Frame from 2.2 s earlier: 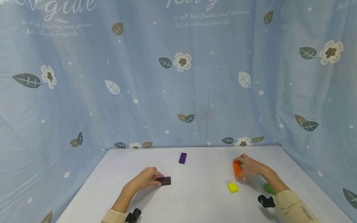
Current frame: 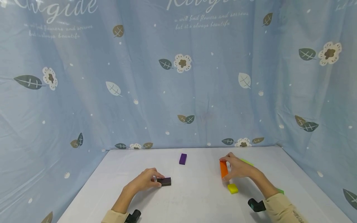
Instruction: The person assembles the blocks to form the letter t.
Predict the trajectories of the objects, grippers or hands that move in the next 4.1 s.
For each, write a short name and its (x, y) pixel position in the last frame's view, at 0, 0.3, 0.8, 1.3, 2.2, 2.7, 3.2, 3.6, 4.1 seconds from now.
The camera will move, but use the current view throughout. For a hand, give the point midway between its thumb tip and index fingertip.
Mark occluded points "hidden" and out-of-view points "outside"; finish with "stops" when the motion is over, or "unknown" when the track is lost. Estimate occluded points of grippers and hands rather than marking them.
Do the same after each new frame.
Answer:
orange block: (224, 170) (221, 170) (215, 172) (209, 173) (200, 178) (198, 178) stops
right hand: (220, 172) (217, 172) (211, 174) (205, 176) (196, 181) (193, 181) stops

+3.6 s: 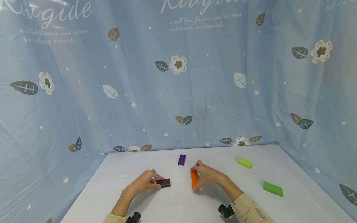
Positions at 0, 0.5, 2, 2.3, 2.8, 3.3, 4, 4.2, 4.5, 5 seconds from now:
dark brown block: (163, 183) (163, 183) (163, 183) (163, 183) (163, 183) (164, 183) (166, 179) (167, 178) (169, 176) (173, 172)
left hand: (160, 186) (160, 185) (160, 185) (160, 185) (160, 185) (160, 186) (163, 181) (164, 180) (166, 178) (169, 174)

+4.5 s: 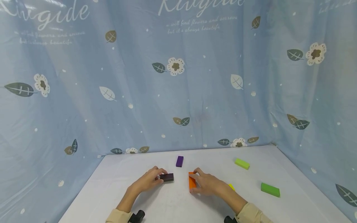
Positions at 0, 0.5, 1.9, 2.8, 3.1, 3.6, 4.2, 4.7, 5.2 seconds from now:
dark brown block: (167, 178) (170, 174) (182, 170) (184, 170) stops
left hand: (163, 180) (167, 176) (178, 171) (181, 172) (181, 172) (181, 172) (181, 173) (181, 172) (183, 174)

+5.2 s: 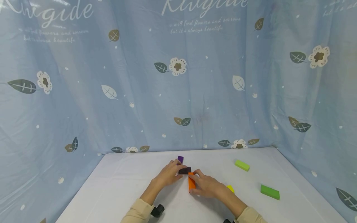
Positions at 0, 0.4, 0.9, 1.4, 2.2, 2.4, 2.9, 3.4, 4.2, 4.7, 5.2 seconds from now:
left hand: (183, 174) (187, 182) (190, 184) stops
right hand: (188, 187) (188, 186) (187, 187) (187, 186) (188, 187) (188, 187) (189, 186) (190, 183) (206, 178) (214, 183) (222, 187)

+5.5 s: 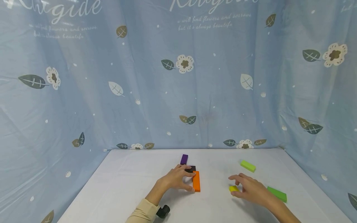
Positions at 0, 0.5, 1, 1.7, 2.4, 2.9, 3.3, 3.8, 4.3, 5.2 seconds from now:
right hand: (230, 190) (232, 189) (235, 186) (245, 171) (247, 167) stops

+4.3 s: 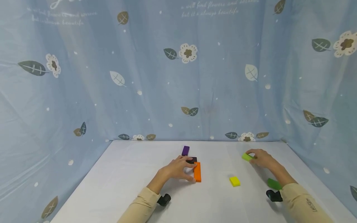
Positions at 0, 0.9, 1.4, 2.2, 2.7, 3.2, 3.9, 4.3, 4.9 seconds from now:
lime green block: (248, 158) (248, 158) (247, 157) (238, 155) (231, 155) (226, 155) (219, 156) (216, 157) (212, 159)
right hand: (249, 159) (249, 159) (248, 159) (237, 157) (230, 156) (224, 156) (217, 157) (214, 159) (209, 161)

